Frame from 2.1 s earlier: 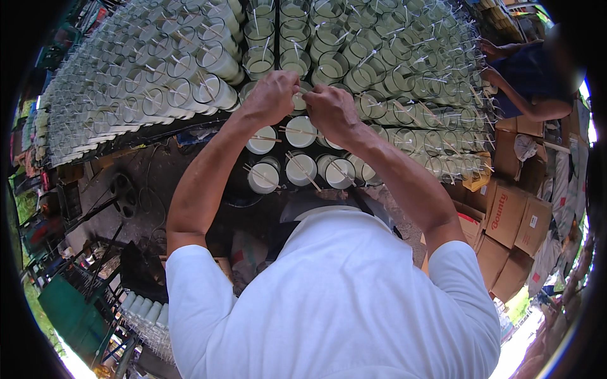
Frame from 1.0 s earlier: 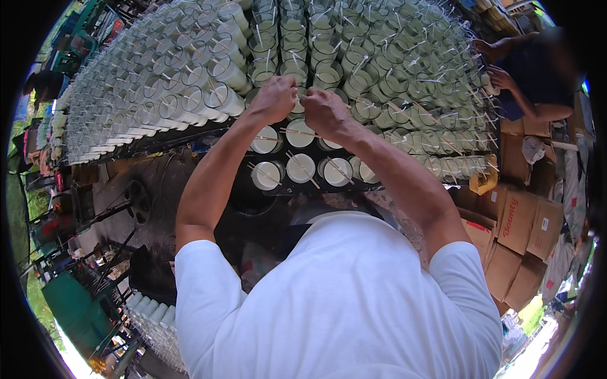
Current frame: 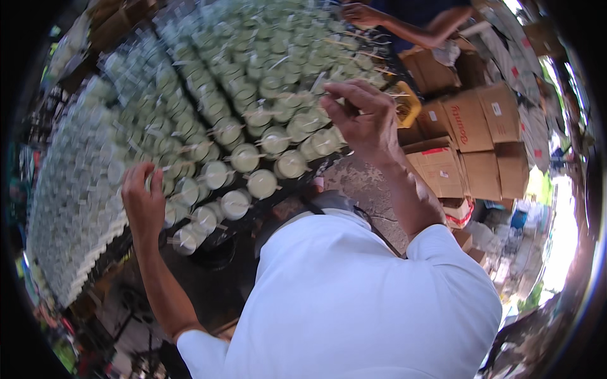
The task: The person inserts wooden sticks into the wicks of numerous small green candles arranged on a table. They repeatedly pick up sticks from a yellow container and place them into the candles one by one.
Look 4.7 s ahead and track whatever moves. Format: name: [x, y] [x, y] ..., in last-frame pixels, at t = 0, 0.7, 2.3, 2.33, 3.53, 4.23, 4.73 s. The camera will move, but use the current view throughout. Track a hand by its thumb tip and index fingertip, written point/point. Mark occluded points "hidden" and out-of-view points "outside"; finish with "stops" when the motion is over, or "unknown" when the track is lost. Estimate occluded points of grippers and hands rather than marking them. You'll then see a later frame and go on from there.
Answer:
bundle of wooden sticks: hidden [403, 107] [428, 121] [423, 117] [182, 261] [167, 251] [129, 251]
split wooden stick: hidden hidden hidden hidden [198, 235] [174, 230] [162, 232]
left hand: [156, 170]/[151, 168] [409, 127]/[411, 119] [434, 112]/[433, 117] [429, 107]/[430, 113] [171, 247]/[170, 227] [173, 243]/[170, 235] [124, 234]/[130, 231]
right hand: [326, 101]/[328, 88] [405, 118]/[406, 111] [433, 126]/[423, 123] [432, 122]/[421, 118] [194, 226]/[184, 221] [180, 218]/[178, 215] [162, 229]/[162, 225]

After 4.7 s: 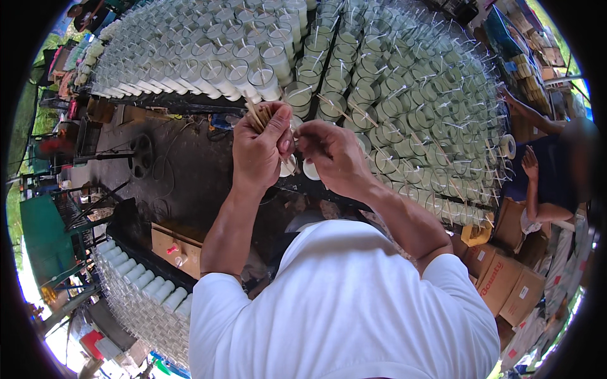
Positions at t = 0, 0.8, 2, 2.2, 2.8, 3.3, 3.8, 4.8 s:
bundle of wooden sticks: [262, 120] [243, 99] [309, 89] [292, 76] [293, 76] [296, 74] [297, 74] [303, 96]
split wooden stick: [296, 139] [292, 113] [344, 101] [331, 100] [306, 96] [303, 93] stops
left hand: [278, 105]/[283, 110] [273, 94]/[274, 94] [303, 88]/[306, 86] [294, 85]/[295, 83] [294, 86]/[296, 81] [298, 86]/[299, 86] [300, 87]/[299, 87] [311, 100]/[313, 101]
right hand: [302, 138]/[300, 135] [304, 131]/[302, 131] [355, 115]/[358, 115] [344, 115]/[344, 114] [321, 110]/[322, 110] [308, 103]/[307, 94] [311, 109]/[308, 96] [332, 85]/[326, 89]

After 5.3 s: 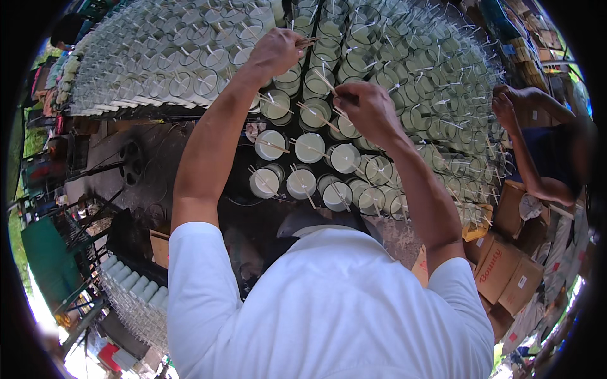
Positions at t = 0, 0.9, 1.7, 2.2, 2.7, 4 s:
bundle of wooden sticks: [303, 44] [276, 44] [278, 46] [287, 44] [286, 55] [276, 46]
split wooden stick: [325, 81] [297, 72] [293, 73] [293, 69] [292, 69] [299, 70]
left hand: [301, 50]/[295, 43] [276, 56]/[279, 45] [279, 59]/[282, 49] [289, 58]/[288, 52] [288, 66]/[282, 61] [282, 58]/[278, 58]
right hand: [338, 98]/[337, 97] [314, 86]/[314, 86] [308, 87]/[307, 84] [306, 83]/[293, 73] [306, 84]/[294, 75] [321, 85]/[314, 79]

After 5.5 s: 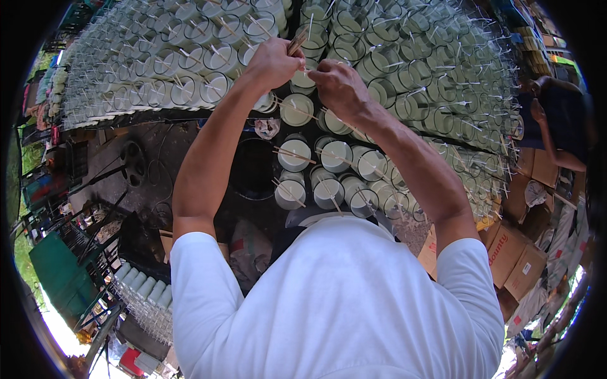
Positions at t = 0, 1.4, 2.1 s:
bundle of wooden sticks: [295, 45] [295, 46] [316, 22]
left hand: [302, 61]/[300, 63] [305, 47]/[306, 50] [315, 33]/[308, 29]
right hand: [321, 84]/[312, 77] [331, 39]/[325, 40] [355, 56]/[354, 52]

